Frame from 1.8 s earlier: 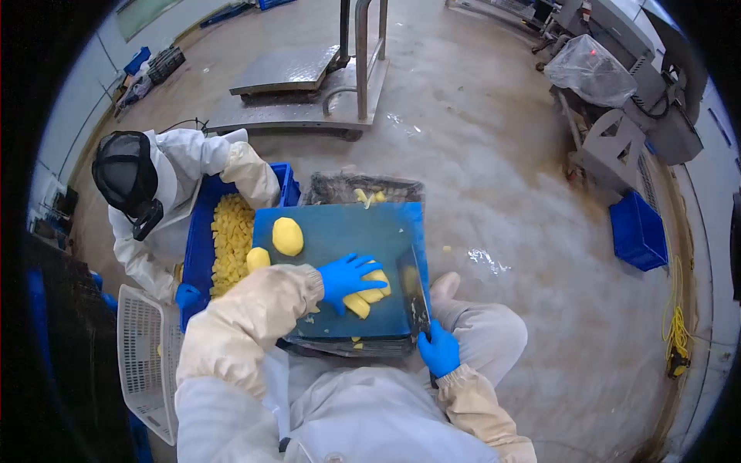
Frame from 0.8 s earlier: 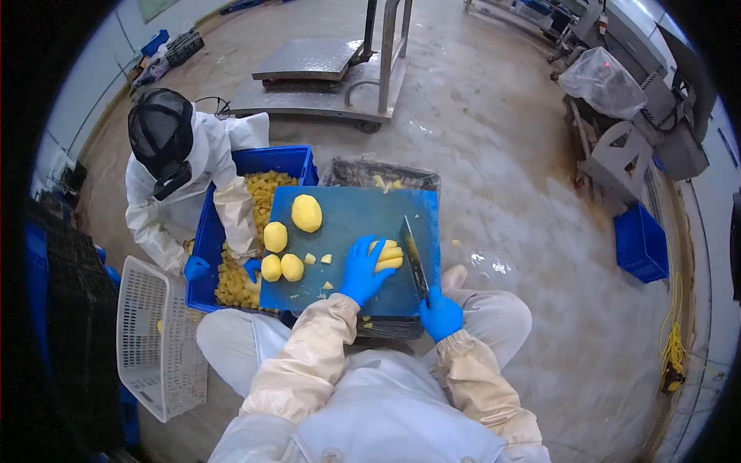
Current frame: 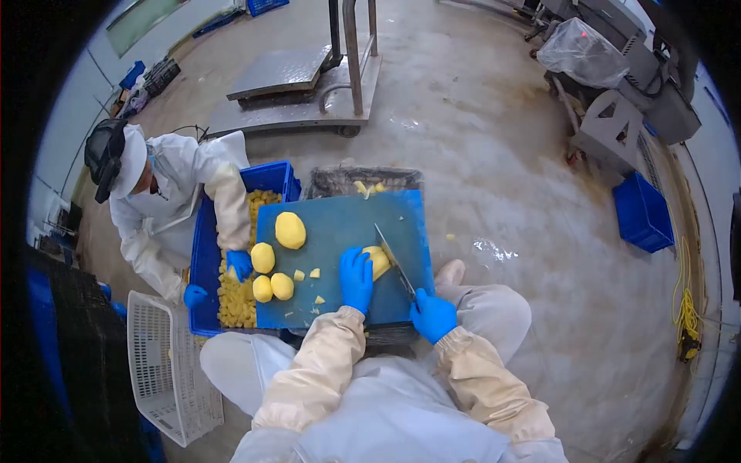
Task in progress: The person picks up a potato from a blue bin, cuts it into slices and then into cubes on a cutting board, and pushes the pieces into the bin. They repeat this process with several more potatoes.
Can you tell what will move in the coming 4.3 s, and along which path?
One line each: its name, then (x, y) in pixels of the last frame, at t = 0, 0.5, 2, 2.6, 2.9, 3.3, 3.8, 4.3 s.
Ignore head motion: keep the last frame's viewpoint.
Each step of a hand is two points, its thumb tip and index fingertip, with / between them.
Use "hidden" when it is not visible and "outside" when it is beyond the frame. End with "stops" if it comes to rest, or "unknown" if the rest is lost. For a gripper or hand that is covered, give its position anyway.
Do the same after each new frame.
steel cleaver with dark handle: (396, 264) (407, 267) (412, 281) (413, 282) (410, 280) (405, 281) (401, 272) (395, 273)
left hand: (372, 264)/(367, 254) (371, 289)/(356, 260) (381, 304)/(372, 282) (386, 307)/(380, 289) (382, 303)/(361, 275) (380, 301)/(364, 274) (373, 301)/(355, 273) (379, 295)/(369, 262)
right hand: (414, 305)/(419, 301) (420, 309)/(427, 305) (425, 317)/(430, 306) (425, 317)/(429, 307) (425, 317)/(431, 310) (423, 320)/(429, 313) (423, 307)/(429, 302) (413, 311)/(421, 307)

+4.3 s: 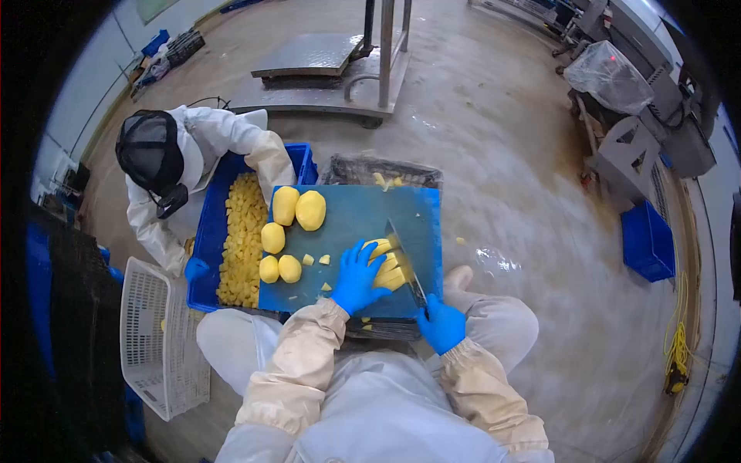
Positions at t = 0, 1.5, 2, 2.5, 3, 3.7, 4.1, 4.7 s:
steel cleaver with dark handle: (408, 269) (388, 261) (387, 260) (386, 258) (385, 254) (377, 265) (378, 267) (375, 261)
left hand: (388, 289)/(383, 255) (381, 288)/(380, 262) (381, 286)/(381, 259) (379, 285)/(380, 257) (379, 287)/(379, 257) (372, 289)/(371, 263) stops
right hand: (422, 309)/(430, 306) (407, 310)/(412, 306) (407, 310)/(411, 305) (405, 309)/(411, 303) (404, 298)/(408, 293) (396, 317)/(401, 312) (396, 317)/(401, 312) (396, 311)/(402, 305)

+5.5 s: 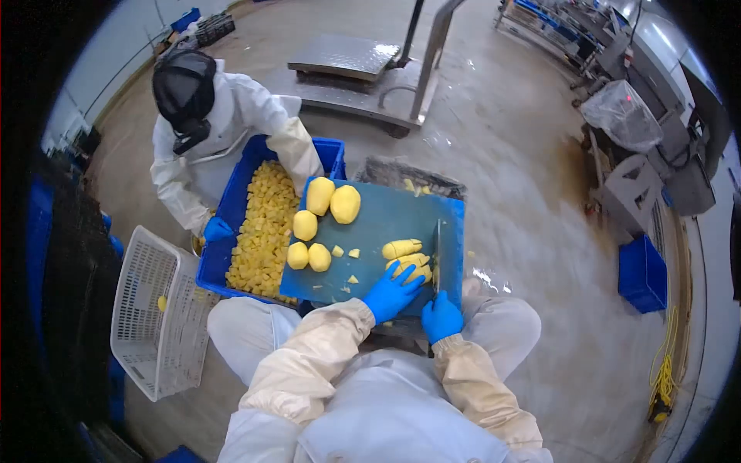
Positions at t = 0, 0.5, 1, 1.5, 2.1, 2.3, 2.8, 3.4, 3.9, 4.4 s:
steel cleaver with dark handle: (438, 262) (392, 235) (447, 275) (434, 278) (431, 275) (430, 273) (426, 281) (425, 270) (425, 269) (423, 277)
large peeled potato cut into strips: (408, 260) (360, 244) stops
small peeled potato: (320, 257) (313, 252) (372, 263) (405, 269) stops
left hand: (407, 296)/(420, 285) (342, 262)/(345, 244) (370, 276)/(378, 251) (405, 273)/(400, 256) (409, 271)/(404, 258) (410, 269)/(405, 257) (407, 270)/(404, 259) (408, 271)/(404, 260) (406, 271)/(404, 261) (402, 269)/(400, 259)
right hand: (432, 303)/(440, 299) (391, 273)/(399, 272) (440, 309)/(446, 310) (436, 317)/(443, 315) (436, 321)/(442, 320) (435, 321)/(440, 321) (433, 324)/(438, 321) (435, 322)/(439, 317) stops

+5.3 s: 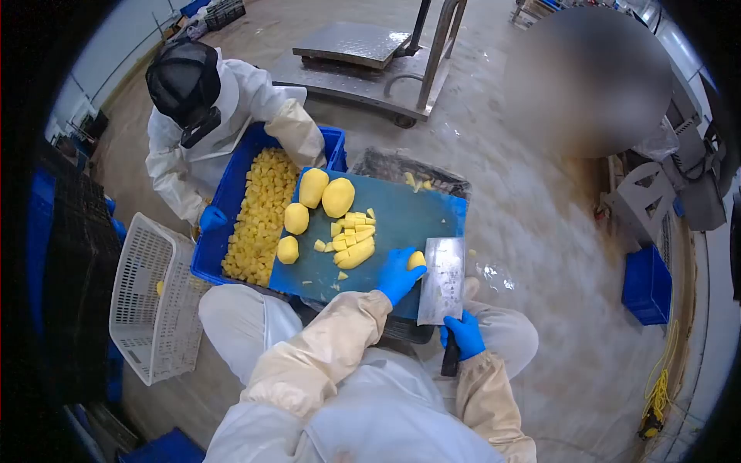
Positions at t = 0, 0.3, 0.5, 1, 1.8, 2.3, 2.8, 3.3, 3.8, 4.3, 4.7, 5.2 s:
steel cleaver with dark handle: (442, 285) (462, 292) (438, 289) (431, 283) (421, 282) (418, 273) (417, 266) (413, 257) (400, 257) (410, 268) (406, 268) (402, 257)
small peeled potato: (415, 263) (416, 266) (410, 268) (406, 269) (406, 269) (406, 268) (405, 265) (406, 265) (389, 267) (397, 266) stops
left hand: (421, 266)/(411, 248) (421, 267)/(413, 251) (407, 272)/(403, 256) (406, 276)/(399, 256) (405, 272)/(399, 258) (401, 269)/(399, 258) (403, 264)/(399, 255) (405, 263)/(401, 256) (392, 268)/(382, 251) (396, 271)/(391, 254) stops
right hand: (446, 319)/(444, 315) (459, 330)/(458, 324) (440, 328)/(445, 317) (437, 328)/(442, 323) (432, 330)/(435, 330) (429, 325)/(433, 324) (426, 318)/(430, 315) (422, 303)/(426, 300) (410, 306)/(415, 302) (417, 319)/(424, 314) (417, 319)/(422, 315) (414, 306)/(418, 302)

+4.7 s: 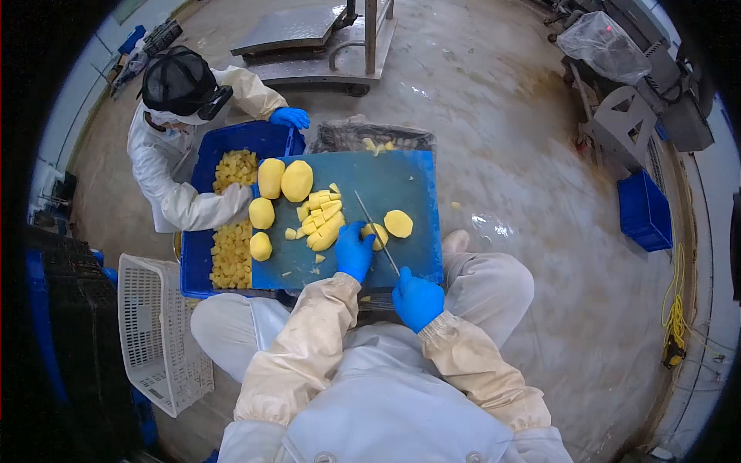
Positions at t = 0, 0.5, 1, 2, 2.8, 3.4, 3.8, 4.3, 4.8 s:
steel cleaver with dark handle: (377, 235) (372, 225) (419, 236) (402, 251) (393, 250) (390, 241) (385, 247) (373, 237) (438, 228)
left hand: (371, 238)/(363, 225) (372, 237)/(363, 226) (361, 238)/(382, 224) (379, 257)/(374, 237) (379, 254)/(381, 240) (374, 259)/(373, 246) (375, 257)/(373, 245) (373, 257)/(371, 244) (375, 239)/(387, 226)
right hand: (400, 286)/(405, 281) (397, 273)/(400, 268) (428, 283)/(435, 278) (422, 302)/(423, 285) (415, 303)/(419, 295) (410, 292)/(415, 289) (407, 299)/(410, 291) (395, 284)/(399, 279) (441, 276)/(444, 272)

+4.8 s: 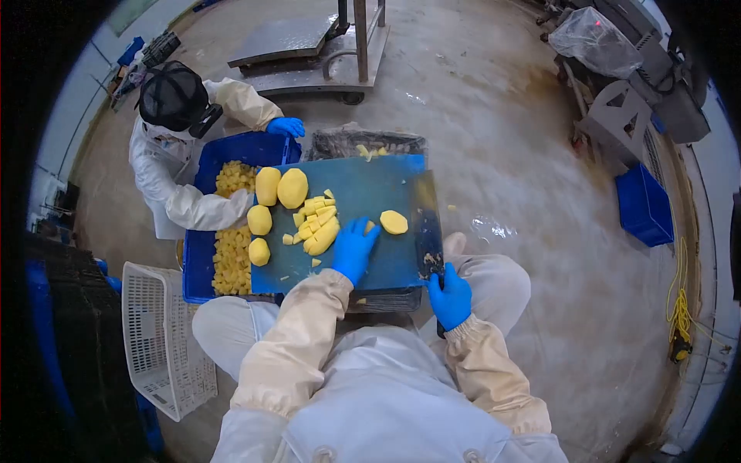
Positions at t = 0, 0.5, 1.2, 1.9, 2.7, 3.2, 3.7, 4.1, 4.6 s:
steel cleaver with dark handle: (428, 229) (425, 238) (392, 256) (389, 258) (417, 255) (394, 257) stops
small peeled potato: (368, 227) (355, 214) stops
peeled potato half: (394, 222) (398, 220) (377, 249) stops
left hand: (368, 242)/(380, 229) (393, 228)/(402, 215) (374, 254)/(370, 240) (377, 256)/(374, 243) (370, 262)/(382, 244) (383, 265)/(375, 247) (380, 262)/(376, 244) (379, 262)/(381, 246) (374, 265)/(373, 254)
right hand: (432, 276)/(436, 271) (432, 277)/(437, 275) (410, 303)/(417, 300) (409, 311)/(414, 304) (428, 300)/(433, 293) (413, 309)/(419, 304) (411, 310)/(417, 303) stops

